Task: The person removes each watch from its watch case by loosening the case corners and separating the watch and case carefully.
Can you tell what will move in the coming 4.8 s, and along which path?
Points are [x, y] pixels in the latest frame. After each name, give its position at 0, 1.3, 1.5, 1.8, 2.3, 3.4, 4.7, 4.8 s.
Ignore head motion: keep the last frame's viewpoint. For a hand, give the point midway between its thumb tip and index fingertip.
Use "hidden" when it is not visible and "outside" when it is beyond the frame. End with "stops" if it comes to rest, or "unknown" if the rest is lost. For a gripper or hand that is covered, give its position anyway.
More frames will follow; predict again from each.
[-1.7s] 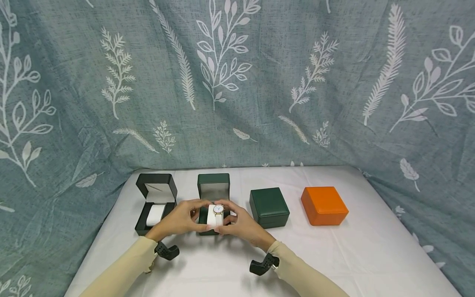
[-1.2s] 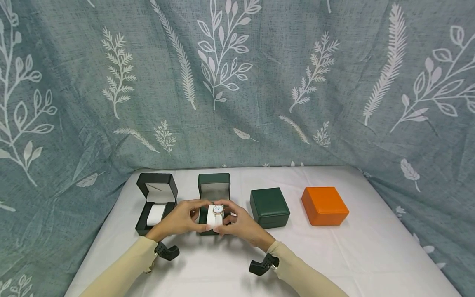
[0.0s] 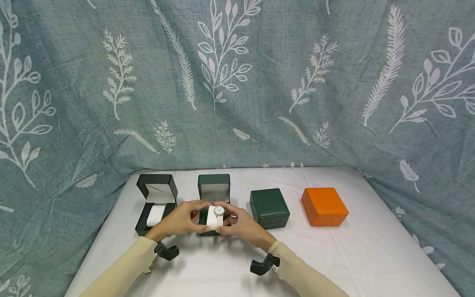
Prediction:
silver watch with round white dial: [219, 214] [225, 215] [225, 217] [223, 221] [221, 229] [217, 243] [216, 247] [216, 248]
left hand: [220, 213] [212, 209] stops
right hand: [222, 213] [228, 214] [228, 216] [227, 220] [225, 227] [222, 241] stops

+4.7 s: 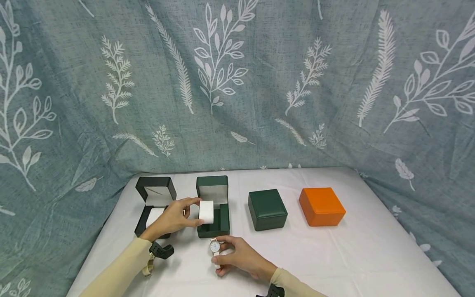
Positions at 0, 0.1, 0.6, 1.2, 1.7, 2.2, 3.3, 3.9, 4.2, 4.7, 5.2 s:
right hand: [219, 246] [219, 246] [217, 247] [215, 246] [217, 246] [223, 236] [229, 216] stops

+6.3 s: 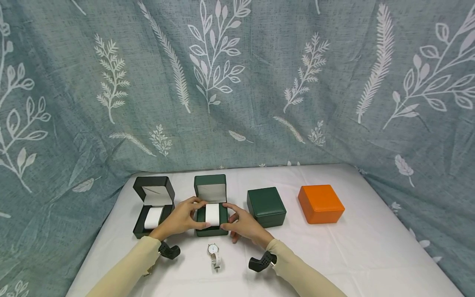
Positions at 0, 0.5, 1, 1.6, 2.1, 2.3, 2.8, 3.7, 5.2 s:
left hand: [216, 210] [216, 212] [216, 213] [215, 211] [221, 210] [225, 209] [238, 209] [253, 209] [259, 209]
right hand: [227, 212] [227, 212] [227, 212] [228, 213] [231, 210] [235, 208] [245, 203] [269, 201] [284, 204]

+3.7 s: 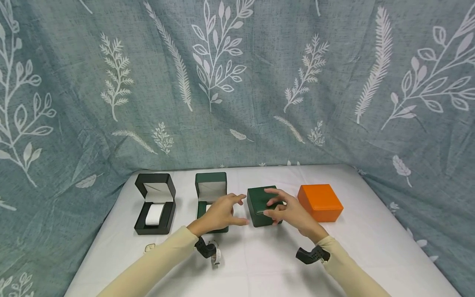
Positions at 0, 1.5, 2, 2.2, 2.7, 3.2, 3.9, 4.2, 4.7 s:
right hand: [269, 199] [283, 202] [282, 202] [281, 202] [280, 201] [279, 200] [279, 200] [279, 199] [279, 195]

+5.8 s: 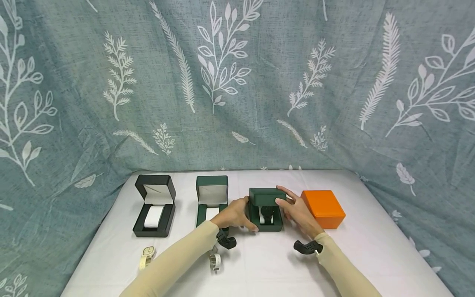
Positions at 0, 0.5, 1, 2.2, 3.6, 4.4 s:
right hand: [281, 191] [280, 187] [283, 183] [285, 178] [282, 203] [281, 210]

